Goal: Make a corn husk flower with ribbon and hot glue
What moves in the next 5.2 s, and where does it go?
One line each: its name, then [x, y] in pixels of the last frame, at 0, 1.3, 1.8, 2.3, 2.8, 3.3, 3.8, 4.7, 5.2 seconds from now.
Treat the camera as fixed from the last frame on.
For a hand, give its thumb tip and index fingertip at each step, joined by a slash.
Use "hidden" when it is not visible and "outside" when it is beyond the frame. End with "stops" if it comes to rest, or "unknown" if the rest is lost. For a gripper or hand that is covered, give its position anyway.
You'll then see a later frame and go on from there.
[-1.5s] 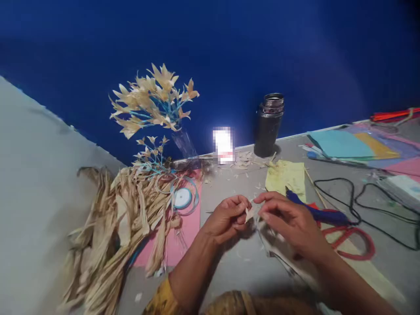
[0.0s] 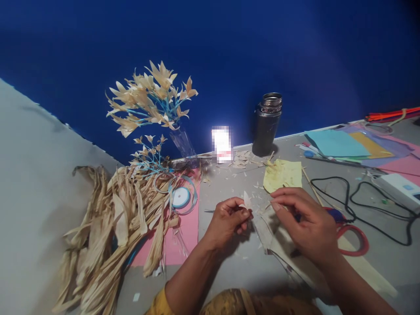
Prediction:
small corn husk flower: [247, 202] [253, 206] [250, 205] [248, 209] [248, 210] [258, 214] [256, 214] [226, 195] [227, 192]
left hand: [254, 211]/[247, 211] [260, 216]/[252, 217] [252, 209]/[247, 215] [249, 213]/[249, 222] [247, 215]/[250, 217] [255, 218]/[258, 220] [249, 214]/[254, 215] [224, 197]/[226, 204] [230, 196]/[229, 198]
right hand: [277, 204]/[274, 207] [262, 205]/[258, 208] [263, 210]/[259, 211] [255, 213]/[254, 218] [255, 213]/[253, 218] [264, 210]/[262, 216] [259, 209]/[259, 218] [244, 230]/[247, 235] [248, 244]/[250, 244]

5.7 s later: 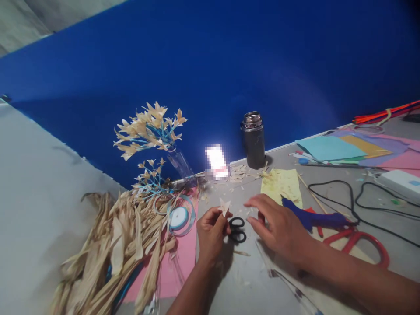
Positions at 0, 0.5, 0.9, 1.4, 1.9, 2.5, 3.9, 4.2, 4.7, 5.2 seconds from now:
small corn husk flower: [224, 207] [178, 203] [212, 221] [219, 219] [212, 216] [218, 223] [224, 229] [223, 224] [215, 219] [210, 215]
left hand: [229, 212]/[226, 216] [190, 209]/[187, 211] [214, 221]/[213, 223] [218, 230]/[217, 232] [214, 223]/[211, 226] [215, 229]/[215, 230] [219, 234]/[220, 237] [218, 231]/[220, 232] [215, 228]/[214, 231] [212, 221]/[212, 227]
right hand: [251, 219]/[242, 212] outside [221, 238]/[221, 245] [217, 240]/[223, 248] [216, 237]/[221, 244] [226, 220]/[228, 240] [216, 243]/[230, 251] [219, 239]/[231, 247] [226, 274]/[224, 282] [239, 217]/[241, 223]

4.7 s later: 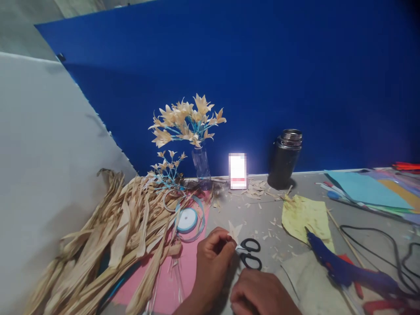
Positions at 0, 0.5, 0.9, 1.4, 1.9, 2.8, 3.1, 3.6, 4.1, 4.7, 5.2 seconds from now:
small corn husk flower: [235, 233] [228, 227] [223, 222] [218, 221] [215, 206] [243, 235] [245, 238] [241, 234] [245, 236] [229, 222] [231, 221]
thin corn husk strand: hidden hidden hidden [239, 183] [233, 232] [256, 221] hidden hidden hidden hidden hidden
left hand: [234, 244]/[232, 247] [230, 234]/[227, 241] [227, 229]/[223, 238] [224, 224]/[221, 234] [221, 213]/[221, 216] [241, 234]/[247, 242] [240, 236]/[250, 245] [234, 235]/[238, 240] [244, 236]/[241, 243] [232, 227]/[234, 231] [234, 226]/[237, 232]
right hand: [237, 303]/[234, 313] [260, 238]/[261, 245] [258, 205]/[257, 199] [247, 186]/[243, 187] [237, 245]/[237, 259] [240, 240]/[251, 245] [241, 242]/[251, 245] [256, 229]/[250, 248] [253, 228]/[256, 244] [238, 242]/[238, 275] [238, 241]/[238, 276]

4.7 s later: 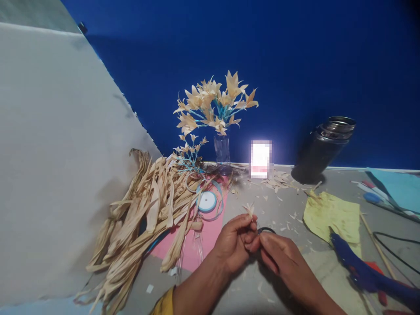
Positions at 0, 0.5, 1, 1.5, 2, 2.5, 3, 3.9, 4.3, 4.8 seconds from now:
small corn husk flower: [250, 212] [252, 212] [253, 212] [253, 212] [255, 214] [254, 214] [255, 218] [262, 225] [257, 221] [262, 230]
left hand: [253, 217]/[254, 221] [257, 217]/[257, 222] [257, 220]/[259, 223] [258, 219]/[258, 224] [260, 221]/[261, 227] [262, 222]/[262, 228] [260, 220]/[265, 226] [262, 228]/[262, 233] [248, 217]/[248, 227] [253, 220]/[252, 231]
right hand: [260, 233]/[255, 258] [260, 233]/[256, 259] [259, 232]/[256, 259] [259, 232]/[256, 259] [259, 232]/[259, 259] [259, 231]/[262, 259] [260, 232]/[263, 261] [262, 225]/[264, 234] [273, 221]/[272, 226] [269, 218]/[263, 231]

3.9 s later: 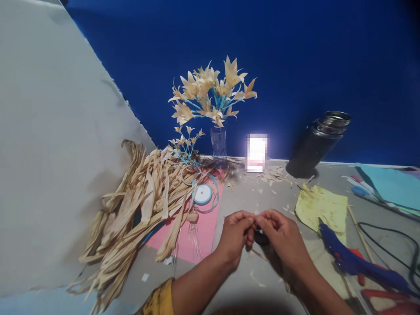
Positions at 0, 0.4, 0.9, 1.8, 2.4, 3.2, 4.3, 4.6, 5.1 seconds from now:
small corn husk flower: [256, 216] [251, 213] [256, 221] [257, 217] [281, 201] [258, 216] [250, 209] stops
left hand: [256, 219]/[256, 224] [243, 209]/[243, 218] [248, 211]/[247, 222] [248, 211]/[249, 224] [251, 210]/[253, 225] [256, 223]/[256, 220] [254, 216]/[252, 217] [255, 216]/[254, 218] [255, 214]/[256, 219]
right hand: [256, 216]/[257, 225] [267, 213]/[265, 217] [263, 209]/[257, 222] [257, 219]/[263, 233] [281, 208]/[279, 210] [265, 223]/[261, 219] [255, 224]/[263, 255] stops

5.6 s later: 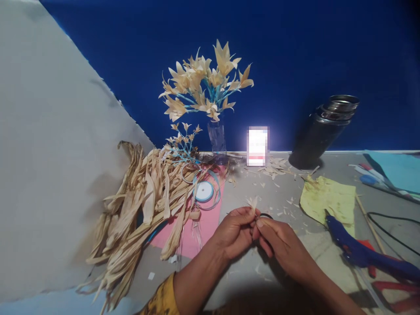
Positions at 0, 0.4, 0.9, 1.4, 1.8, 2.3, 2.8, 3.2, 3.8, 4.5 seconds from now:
small corn husk flower: [253, 205] [254, 206] [253, 205] [247, 201] [249, 203] [251, 206] [256, 201] [254, 209] [262, 220] [260, 212]
left hand: [259, 211]/[258, 215] [259, 212]/[259, 216] [259, 212]/[258, 215] [257, 207]/[251, 213] [258, 208]/[252, 214] [261, 211]/[254, 218] [264, 214]/[264, 223] [261, 218]/[258, 230] [267, 226]/[266, 239] [270, 228]/[266, 234]
right hand: [257, 220]/[265, 249] [257, 219]/[262, 246] [256, 218]/[263, 247] [257, 219]/[258, 233] [258, 219]/[258, 232] [259, 220]/[258, 232] [261, 216]/[257, 222] [259, 222]/[261, 227] [262, 226]/[265, 238] [259, 225]/[263, 237]

